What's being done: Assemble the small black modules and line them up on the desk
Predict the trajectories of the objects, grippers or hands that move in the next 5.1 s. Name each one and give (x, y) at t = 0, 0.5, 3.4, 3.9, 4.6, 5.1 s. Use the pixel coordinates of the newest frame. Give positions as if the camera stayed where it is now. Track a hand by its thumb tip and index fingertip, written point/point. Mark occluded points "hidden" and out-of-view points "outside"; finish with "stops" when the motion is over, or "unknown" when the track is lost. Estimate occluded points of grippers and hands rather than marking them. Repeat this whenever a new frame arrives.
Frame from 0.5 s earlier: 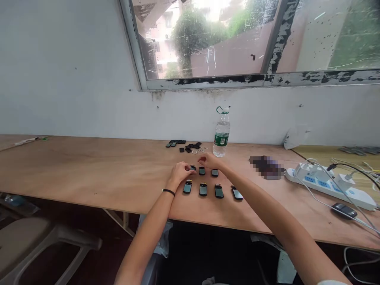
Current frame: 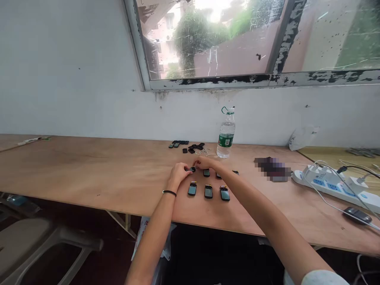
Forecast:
left hand: (192, 173)/(190, 173) (192, 173)/(190, 173) (207, 174)/(208, 173) (207, 174)/(207, 174) (220, 170)/(218, 172) (220, 174)/(220, 175)

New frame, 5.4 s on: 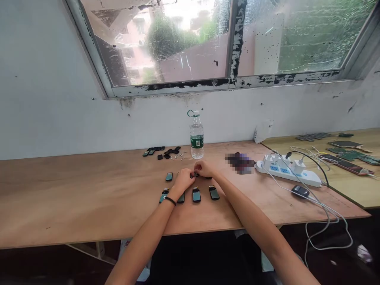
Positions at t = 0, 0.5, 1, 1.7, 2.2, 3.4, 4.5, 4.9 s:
left hand: (193, 178)/(194, 178) (195, 178)/(194, 179) (199, 176)/(198, 175) (209, 177)/(210, 176) (209, 177)/(211, 177) (177, 175)/(178, 176) (164, 203)/(164, 206) (164, 203)/(164, 205)
right hand: (197, 171)/(195, 172) (196, 168)/(200, 174) (213, 171)/(205, 171) (218, 170)/(214, 170) (212, 171)/(210, 171) (210, 166)/(205, 169) (168, 192)/(166, 192) (166, 192)/(171, 196)

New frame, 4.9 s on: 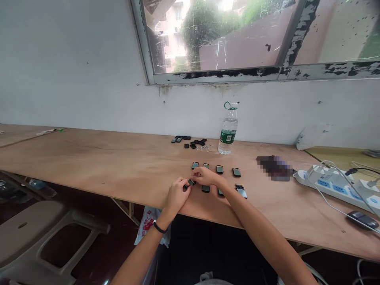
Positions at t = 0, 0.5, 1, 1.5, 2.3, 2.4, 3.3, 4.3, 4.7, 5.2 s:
small black module with teal screen: (220, 192) (220, 192) (220, 192) (220, 192) (220, 192) (220, 192) (222, 188) stops
left hand: (189, 186)/(189, 188) (194, 188)/(191, 186) (197, 187)/(196, 183) (209, 191)/(207, 189) (206, 189)/(206, 193) (206, 189)/(205, 193) (226, 197)/(223, 192) (223, 191)/(222, 193) (222, 191)/(221, 191) (236, 192)/(235, 193)
right hand: (192, 177)/(196, 181) (199, 175)/(191, 178) (210, 177)/(202, 181) (210, 179)/(204, 180) (205, 179)/(211, 184) (205, 178)/(212, 184) (225, 181)/(218, 183) (219, 178)/(225, 186) (219, 173)/(222, 182) (227, 162)/(223, 173)

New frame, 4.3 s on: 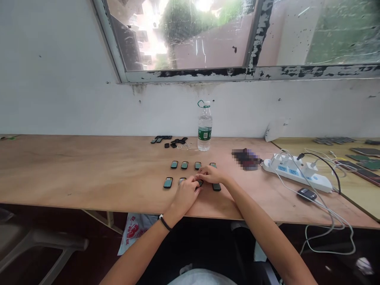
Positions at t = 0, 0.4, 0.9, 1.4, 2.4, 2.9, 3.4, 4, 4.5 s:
left hand: (200, 187)/(200, 189) (200, 188)/(199, 188) (211, 187)/(210, 187) (219, 189)/(219, 186) (215, 190)/(218, 191) (219, 189)/(218, 187) (240, 176)/(235, 181) (237, 175)/(231, 182) (224, 172)/(224, 179)
right hand: (196, 176)/(202, 182) (195, 170)/(199, 179) (201, 159)/(200, 170) (216, 178)/(212, 180) (215, 181)/(213, 181) (212, 173)/(209, 175) (229, 159)/(218, 166) (229, 156)/(214, 168) (230, 155)/(214, 163)

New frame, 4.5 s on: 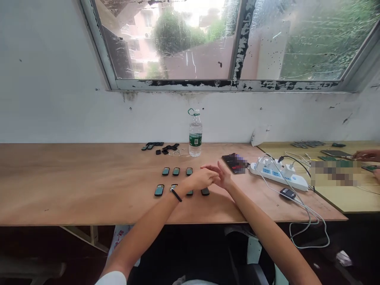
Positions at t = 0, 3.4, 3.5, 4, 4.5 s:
left hand: (214, 177)/(215, 184) (165, 177)/(161, 178) (166, 177)/(162, 177) (168, 177)/(165, 176) (170, 171)/(167, 174)

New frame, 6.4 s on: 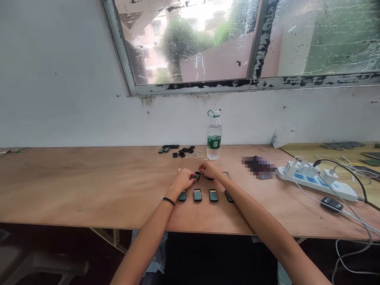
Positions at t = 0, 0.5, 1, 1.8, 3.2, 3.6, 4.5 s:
left hand: (196, 179)/(196, 178) (199, 179)/(196, 177) (196, 175)/(198, 170) (198, 177)/(198, 168) (200, 177)/(198, 168) (200, 172)/(198, 168) (194, 169)/(194, 168)
right hand: (202, 169)/(199, 171) (203, 172)/(200, 174) (199, 170)/(198, 166) (202, 176)/(197, 169) (201, 175)/(196, 170) (199, 175)/(196, 170) (207, 183)/(199, 188)

